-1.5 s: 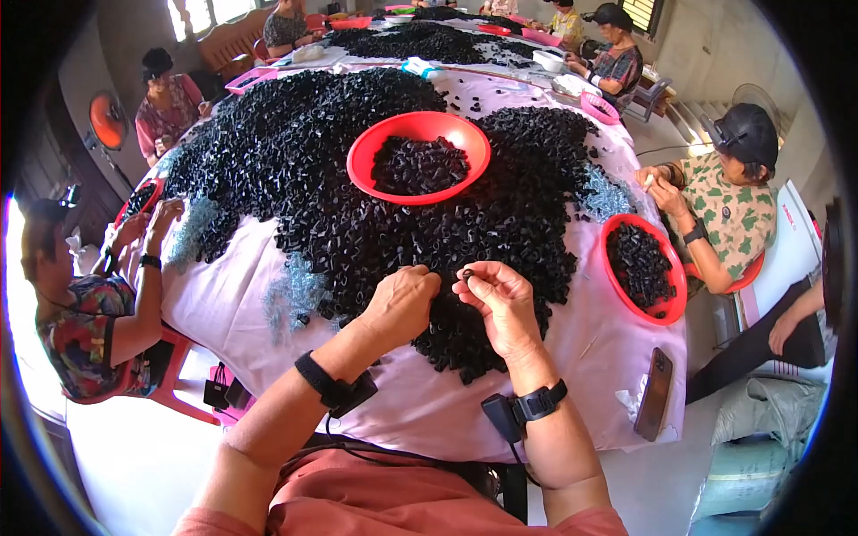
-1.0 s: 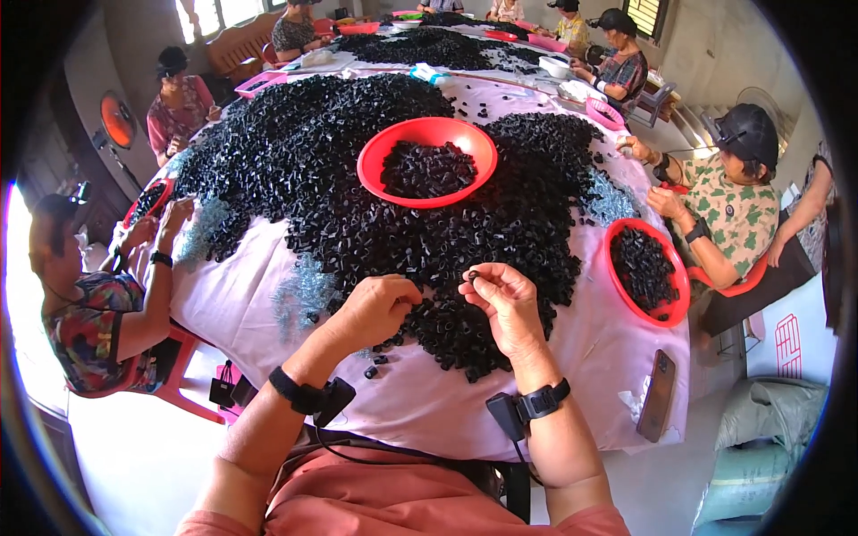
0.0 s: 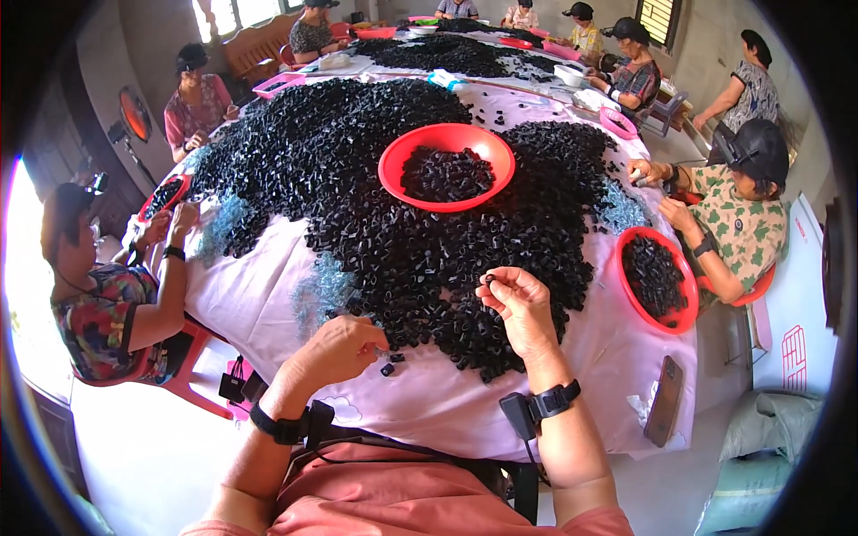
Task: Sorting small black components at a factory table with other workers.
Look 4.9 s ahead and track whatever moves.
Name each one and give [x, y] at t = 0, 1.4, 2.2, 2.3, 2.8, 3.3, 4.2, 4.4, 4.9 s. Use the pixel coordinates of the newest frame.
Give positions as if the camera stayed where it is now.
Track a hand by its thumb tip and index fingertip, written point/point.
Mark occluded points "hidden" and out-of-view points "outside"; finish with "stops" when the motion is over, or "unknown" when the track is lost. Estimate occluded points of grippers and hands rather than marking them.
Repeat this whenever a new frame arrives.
small black plastic component: [489, 280] hidden [446, 307] [451, 310] [451, 313] [448, 320] [452, 314] [450, 314] [457, 308]
left hand: [375, 354]/[383, 348] [358, 358]/[361, 352] [435, 319]/[435, 304] [443, 316]/[444, 300] [444, 307]/[446, 302] [439, 319]/[440, 314] [428, 316]/[432, 311] [438, 310]/[442, 305] [446, 306]/[458, 300]

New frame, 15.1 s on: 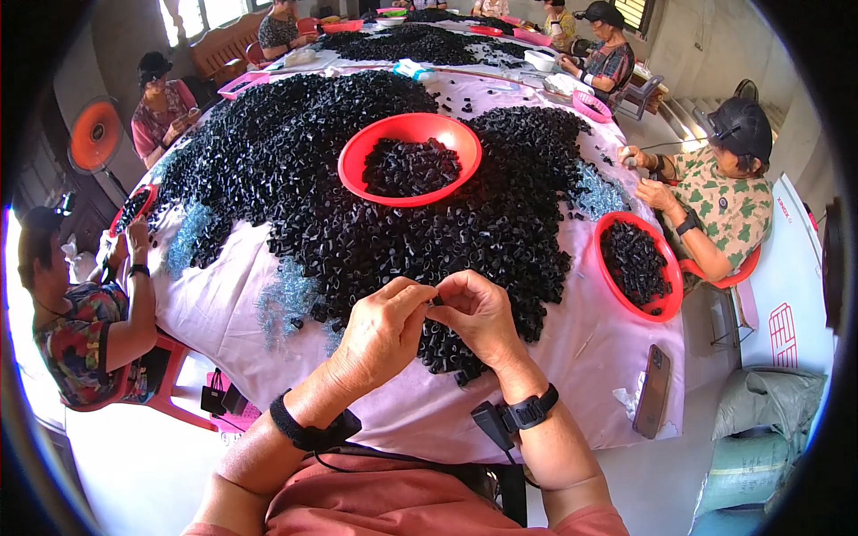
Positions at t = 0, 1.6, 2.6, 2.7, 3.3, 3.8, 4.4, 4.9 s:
small black plastic component: [437, 300] [457, 278] [452, 283] [451, 284] stops
left hand: [421, 303]/[433, 292] [387, 326]/[395, 324] [389, 331]/[394, 331] [387, 331]/[392, 331] [352, 337]/[357, 335] [366, 345]/[372, 343] [342, 333]/[348, 332] [359, 309]/[365, 299]
right hand: [428, 309]/[437, 293] [455, 285]/[451, 276] [452, 289]/[447, 279] [451, 289]/[446, 280] stops

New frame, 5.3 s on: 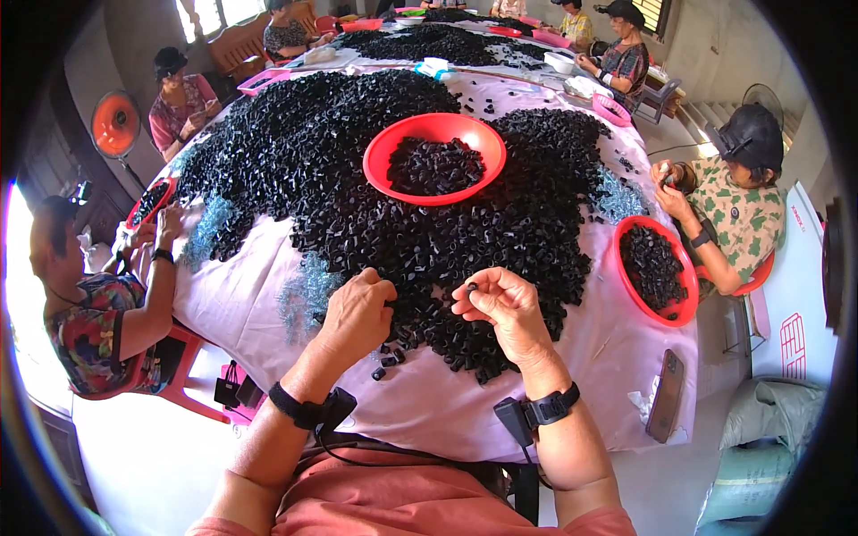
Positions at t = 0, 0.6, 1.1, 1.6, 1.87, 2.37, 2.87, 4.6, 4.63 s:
left hand: [384, 311]/[390, 298] [394, 312]/[395, 296] [394, 309]/[402, 295] [412, 313]/[419, 309] [410, 316]/[416, 312] [420, 328]/[423, 319] [425, 326]/[423, 319] [450, 295]/[450, 291] [451, 296]/[451, 291]

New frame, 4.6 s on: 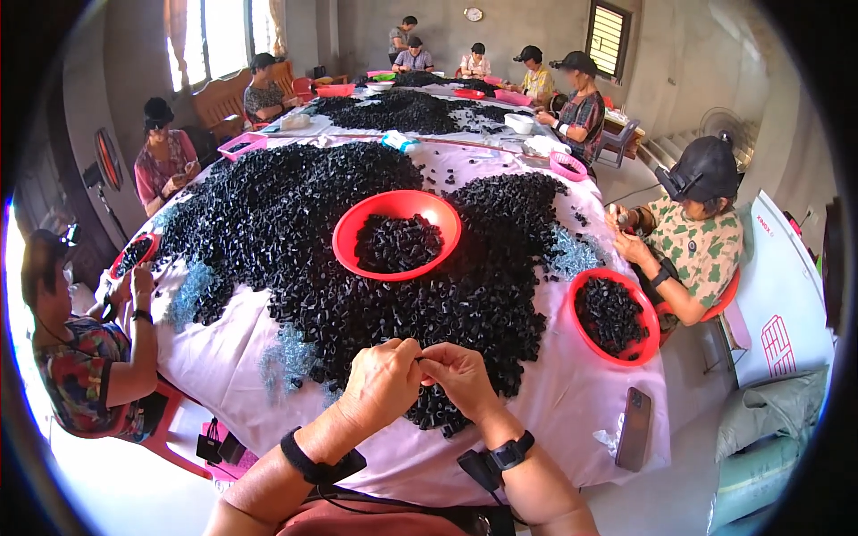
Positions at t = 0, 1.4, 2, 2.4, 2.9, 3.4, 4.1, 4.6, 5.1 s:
small black plastic component: hidden [425, 357] [428, 359] [423, 359] [429, 360] [425, 354] [427, 356] [448, 366] [477, 369]
left hand: [412, 361]/[412, 357] [429, 371]/[428, 347] [431, 370]/[432, 345] [429, 367]/[431, 342] [433, 370]/[436, 344] [425, 367]/[425, 339] [429, 366]/[426, 343] [452, 377]/[445, 356] [468, 384]/[465, 370]
right hand: [421, 360]/[416, 358] [430, 353]/[428, 344] [435, 350]/[432, 339] [430, 354]/[429, 334] [432, 352]/[433, 330] [433, 350]/[432, 330] [435, 348]/[429, 338] [450, 339]/[437, 342] [484, 337]/[462, 359]

